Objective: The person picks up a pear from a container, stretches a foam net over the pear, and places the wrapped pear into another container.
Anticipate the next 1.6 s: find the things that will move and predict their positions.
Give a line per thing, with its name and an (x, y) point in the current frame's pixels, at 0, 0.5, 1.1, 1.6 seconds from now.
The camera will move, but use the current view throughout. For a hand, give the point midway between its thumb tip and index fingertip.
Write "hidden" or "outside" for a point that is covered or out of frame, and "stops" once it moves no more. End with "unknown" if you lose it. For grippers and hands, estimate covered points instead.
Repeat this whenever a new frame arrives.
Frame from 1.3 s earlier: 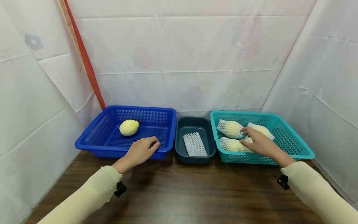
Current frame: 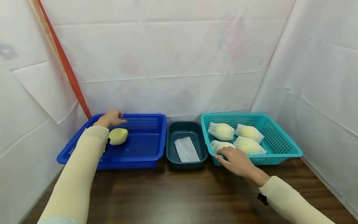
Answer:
yellow pear: (118, 136) (119, 137) (120, 137) (121, 125)

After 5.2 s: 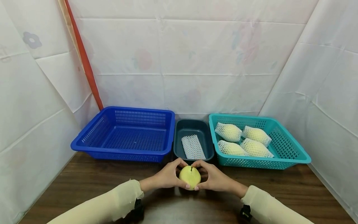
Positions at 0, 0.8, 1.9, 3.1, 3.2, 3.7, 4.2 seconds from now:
white foam net: (193, 147) (193, 147) (193, 147) (193, 145) (193, 144) (196, 136) hidden
right hand: (187, 178) (191, 164) (185, 128) (183, 137) (182, 135) (184, 127) (188, 129)

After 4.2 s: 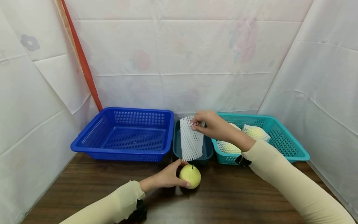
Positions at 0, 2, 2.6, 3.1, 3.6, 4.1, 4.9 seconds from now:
white foam net: (191, 139) hidden (191, 147) (183, 150) (182, 144) (192, 148) (191, 159)
right hand: (187, 129) (203, 122) (186, 149) (190, 147) (193, 143) (194, 139) (196, 154)

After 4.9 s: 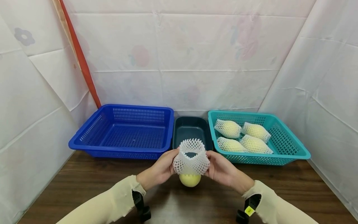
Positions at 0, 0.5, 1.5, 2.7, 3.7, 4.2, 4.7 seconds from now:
yellow pear: (190, 177) (190, 177) (190, 176) (191, 167) (187, 161) (189, 160) (190, 158)
white foam net: (191, 159) (190, 167) (189, 173) (191, 166) (187, 160) (190, 159) (190, 158)
left hand: (179, 150) (178, 160) unknown
right hand: (196, 153) (194, 165) (193, 169) (193, 159) (193, 154) (196, 157) (195, 157)

